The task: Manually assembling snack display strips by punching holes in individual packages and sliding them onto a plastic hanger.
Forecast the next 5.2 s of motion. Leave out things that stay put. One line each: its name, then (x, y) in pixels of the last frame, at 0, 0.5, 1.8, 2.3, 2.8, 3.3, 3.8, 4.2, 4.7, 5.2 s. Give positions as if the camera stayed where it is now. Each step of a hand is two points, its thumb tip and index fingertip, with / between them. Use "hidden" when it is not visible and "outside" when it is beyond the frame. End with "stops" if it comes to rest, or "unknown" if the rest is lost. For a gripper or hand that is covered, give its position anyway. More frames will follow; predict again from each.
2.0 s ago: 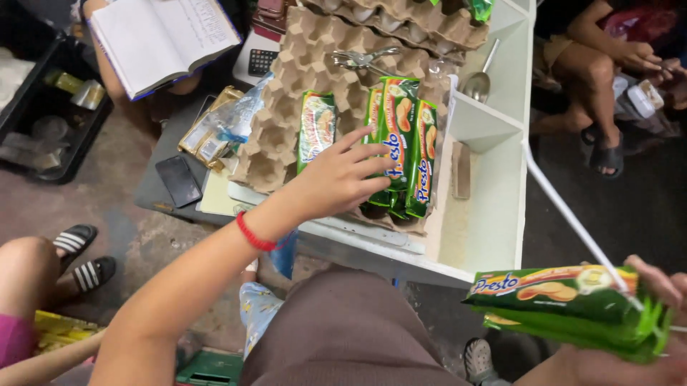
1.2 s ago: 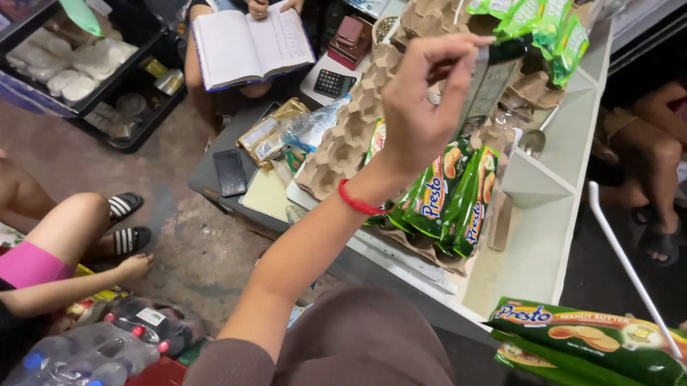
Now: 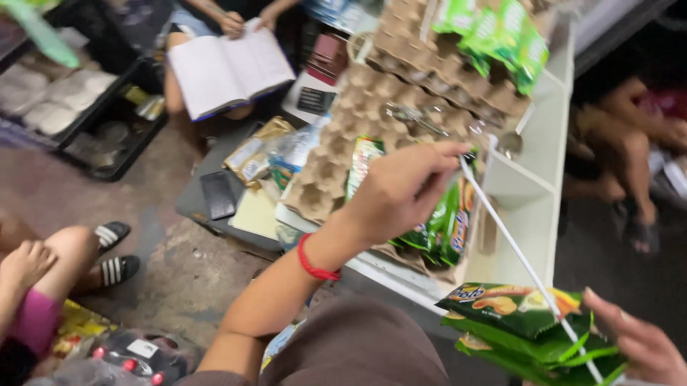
white plastic hanger strip with snack packs: (537, 327) (509, 262) (549, 323) (542, 329) (519, 307) (518, 303) outside (606, 384) (558, 320) (551, 312)
green Presto snack pack: (451, 177) (481, 271) (504, 291) (492, 296) (465, 278) (477, 301) hidden hidden hidden hidden
green Presto snack pack: (363, 164) (363, 164) (377, 160) (415, 193) (431, 237) (441, 282) (584, 339) (558, 337) (508, 279) (504, 275)
green Presto snack pack: (427, 184) (427, 184) (427, 184) (427, 184) (427, 184) (427, 184) (427, 184) (434, 171) (466, 151) (469, 160)
left hand: (451, 174)/(451, 177) (473, 273)/(490, 250) (400, 154)/(398, 138) (426, 172)/(433, 161) (435, 222)/(452, 209) (444, 311)/(432, 259) (382, 243)/(389, 226) (404, 215)/(413, 212) (457, 147)/(464, 134) (462, 166)/(471, 152)
right hand: (614, 328)/(586, 298) (571, 303)/(559, 252) outside/(628, 303) outside/(637, 331) (611, 351)/(595, 299) (615, 364)/(577, 296) outside outside/(683, 385) outside/(656, 345) (665, 366)/(628, 324)

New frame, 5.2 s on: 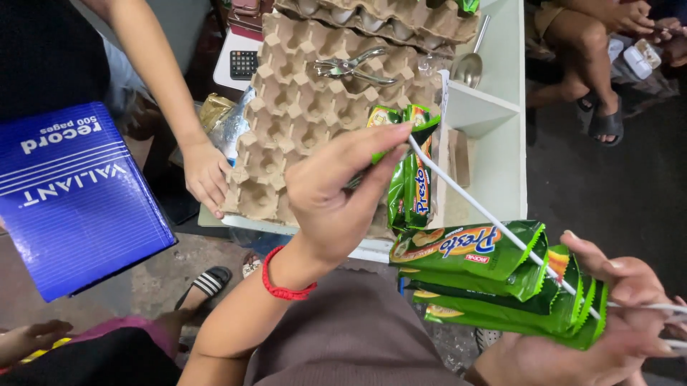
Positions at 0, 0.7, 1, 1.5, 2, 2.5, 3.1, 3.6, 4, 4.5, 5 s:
white plastic hanger strip with snack packs: (526, 289) (517, 283) (591, 298) (570, 299) (525, 293) (526, 288) (520, 288) (630, 324) (613, 332) (565, 296) (569, 294)
green Presto snack pack: (472, 252) (490, 266) hidden hidden hidden hidden hidden hidden hidden hidden hidden
green Presto snack pack: (399, 150) (447, 242) (537, 253) (515, 247) (462, 240) (463, 233) (486, 248) hidden hidden hidden hidden
green Presto snack pack: (383, 120) (383, 120) (383, 120) (368, 146) (388, 150) (405, 153) (463, 228) (570, 272) (563, 262) (496, 235) (499, 232)
green Presto snack pack: (420, 177) (420, 177) (420, 177) (420, 177) (420, 177) (420, 177) (420, 177) (420, 177) (421, 157) (467, 172) (473, 163)
left hand: (400, 148)/(405, 131) (446, 313)/(410, 245) (380, 263)/(381, 227) (346, 177)/(349, 170) (392, 134)/(375, 148) (411, 150)/(404, 156) (437, 270)/(440, 244) (417, 275)/(427, 239) (407, 212)/(415, 215) (456, 124)/(451, 124) (458, 146)/(452, 148)
right hand: (653, 351)/(608, 286) (629, 353)/(600, 291) outside/(670, 262) outside/(670, 311) (629, 368)/(599, 310) (629, 358)/(601, 304) (603, 352)/(579, 295) outside outside outside outside

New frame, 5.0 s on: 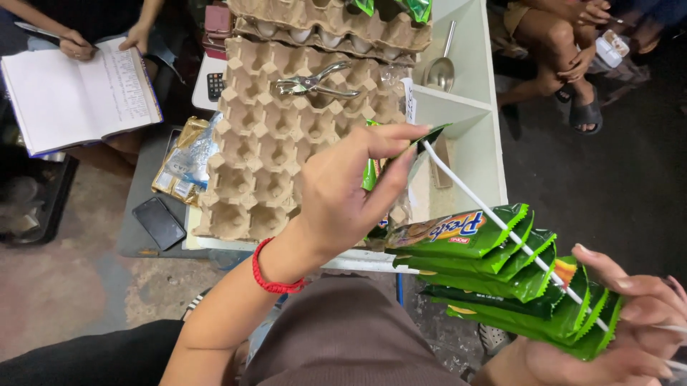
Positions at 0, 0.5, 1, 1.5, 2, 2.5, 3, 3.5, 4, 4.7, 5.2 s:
white plastic hanger strip with snack packs: (531, 287) (506, 276) (581, 297) (547, 292) (520, 288) (509, 285) (493, 284) (482, 285) (505, 293) (495, 292) (477, 292)
green Presto snack pack: (406, 172) (438, 200) (504, 244) (476, 239) (453, 235) (441, 237) (422, 252) (402, 258) (427, 260) (452, 300) (437, 374)
green Presto snack pack: (371, 166) (371, 166) (371, 166) (403, 179) (415, 188) (395, 190) (372, 196) (337, 231) (358, 220) (427, 311) (384, 359)
left hand: (405, 154)/(399, 157) (428, 246)/(426, 224) (409, 283)/(392, 249) (388, 222)/(399, 213) (394, 158)/(404, 154) (383, 178)/(393, 166) (361, 186)/(370, 174) (341, 194)/(353, 186) (350, 173)/(364, 162) (389, 241)/(403, 215) (358, 324)/(356, 232)
right hand: (659, 376)/(643, 297) (596, 342)/(595, 295) outside/(657, 371) unknown

